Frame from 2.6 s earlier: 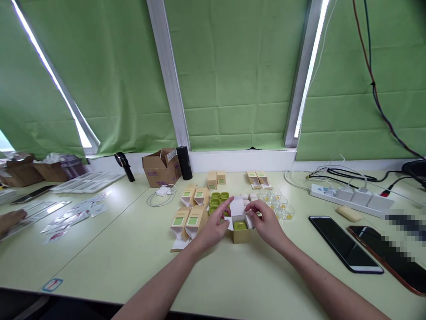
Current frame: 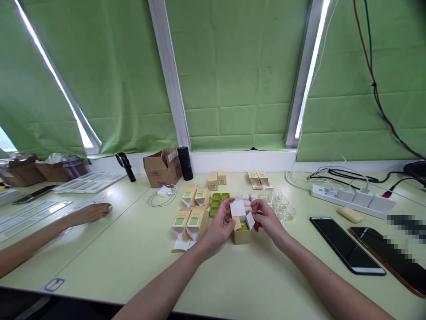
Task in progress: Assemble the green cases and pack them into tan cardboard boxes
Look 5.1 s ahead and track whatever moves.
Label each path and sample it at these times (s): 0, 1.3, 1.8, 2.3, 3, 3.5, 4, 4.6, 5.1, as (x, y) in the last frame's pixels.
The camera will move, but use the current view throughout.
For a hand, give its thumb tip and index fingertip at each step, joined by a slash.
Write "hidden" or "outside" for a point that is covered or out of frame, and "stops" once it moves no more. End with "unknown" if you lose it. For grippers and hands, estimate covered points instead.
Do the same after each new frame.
left hand: (239, 222)/(235, 201) (239, 223)/(235, 201) (238, 222)/(235, 203) (236, 222)/(231, 205) (234, 223)/(235, 214) (235, 222)/(235, 220) (231, 219)/(234, 218) (234, 229)/(236, 228) (233, 231)/(235, 231)
right hand: (254, 217)/(253, 207) (245, 219)/(247, 210) (244, 220)/(247, 211) (244, 221)/(247, 212) (244, 220)/(246, 211) (248, 216)/(247, 215) (250, 223)/(249, 221) (252, 226)/(251, 226) (253, 229)/(250, 228)

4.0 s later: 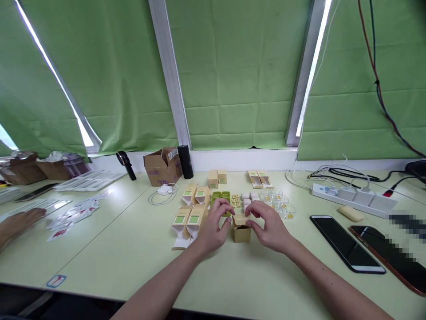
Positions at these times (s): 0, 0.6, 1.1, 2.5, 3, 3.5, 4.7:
left hand: (231, 217)/(234, 217) (234, 227)/(236, 226) (233, 229)/(235, 229) (225, 220)/(232, 220) (223, 221)/(231, 217) (224, 222)/(232, 220) (243, 236)/(251, 213)
right hand: (250, 221)/(249, 219) (252, 225)/(251, 225) (253, 227)/(250, 226) (257, 226)/(252, 218) (255, 223)/(253, 215) (259, 226)/(253, 216) (260, 236)/(262, 241)

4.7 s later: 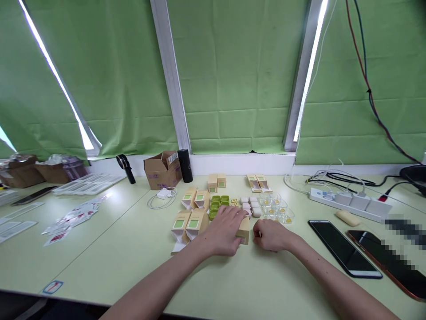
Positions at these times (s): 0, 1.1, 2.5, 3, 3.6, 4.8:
tan cardboard box: (242, 230) (225, 185) (222, 186) stops
left hand: (242, 240)/(250, 217) (224, 186)/(228, 177) (238, 195)/(229, 185) (237, 193)/(229, 183) (237, 190)/(228, 182) (216, 220)/(221, 224)
right hand: (260, 240)/(262, 246) (255, 240)/(258, 244) (255, 241)/(258, 244) (255, 241)/(258, 244) (255, 242)/(258, 244) (253, 229)/(252, 228)

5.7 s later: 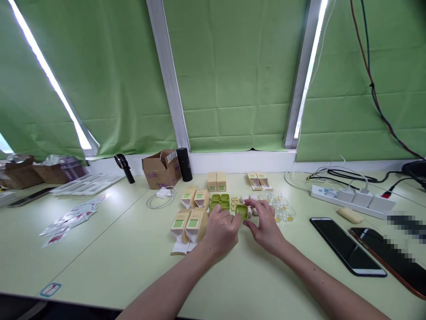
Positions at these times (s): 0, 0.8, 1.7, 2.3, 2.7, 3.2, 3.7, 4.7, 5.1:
green plastic case: (242, 211) (243, 210) (241, 210) (245, 207) (246, 211) (240, 211) (228, 198) (225, 195) (225, 196)
left hand: (231, 220)/(234, 227) (235, 216)/(240, 204) (234, 205)/(237, 213) (237, 213)/(239, 212) (239, 216)/(237, 201) (242, 218)/(241, 202) (231, 205)/(224, 190) (227, 203)/(220, 190) (228, 203)/(220, 190)
right hand: (247, 219)/(244, 204) (247, 218)/(249, 204) (247, 218)/(243, 200) (247, 213)/(246, 202) (248, 213)/(245, 204) (248, 210)/(245, 206) (244, 208)/(240, 206) (243, 209)/(238, 209) (243, 211)/(245, 213)

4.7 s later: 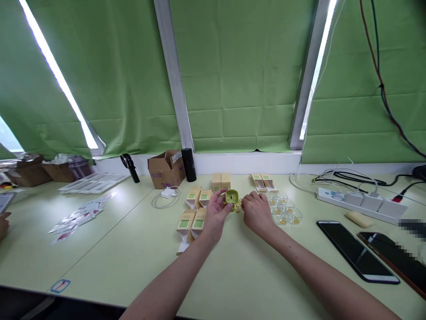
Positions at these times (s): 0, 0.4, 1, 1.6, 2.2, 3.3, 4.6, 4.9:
green plastic case: (232, 196) (232, 197) (238, 202) (241, 205) (246, 209) (248, 213) (248, 213) (244, 208)
small yellow ring: hidden (248, 218) (255, 210) (255, 206) (255, 208) (251, 212) (250, 214) hidden
left hand: (234, 204)/(227, 191) (235, 204)/(227, 191) (241, 208)/(234, 194) (244, 210)/(237, 196) (249, 217)/(243, 201) (252, 222)/(248, 206) (251, 222)/(249, 206) (247, 217)/(244, 202)
right hand: (249, 210)/(244, 210) (250, 213)/(251, 215) (254, 207)/(254, 208) (255, 205)/(256, 206) (257, 210)/(254, 208) (257, 211)/(252, 213) (255, 213)/(249, 212) (257, 217)/(249, 204)

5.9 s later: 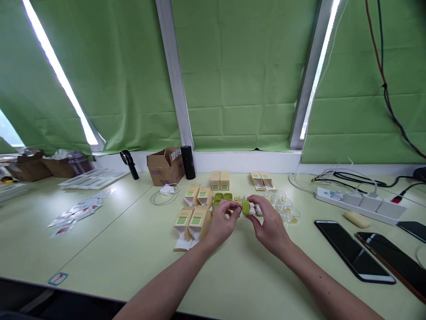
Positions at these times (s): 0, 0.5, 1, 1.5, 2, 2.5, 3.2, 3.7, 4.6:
left hand: (241, 208)/(241, 209) (243, 207)/(241, 212) (243, 207)/(240, 212) (243, 207)/(239, 212) (243, 206)/(239, 212) (243, 206)/(238, 211) (241, 204)/(236, 210) (241, 213)/(241, 196) (244, 214)/(244, 200)

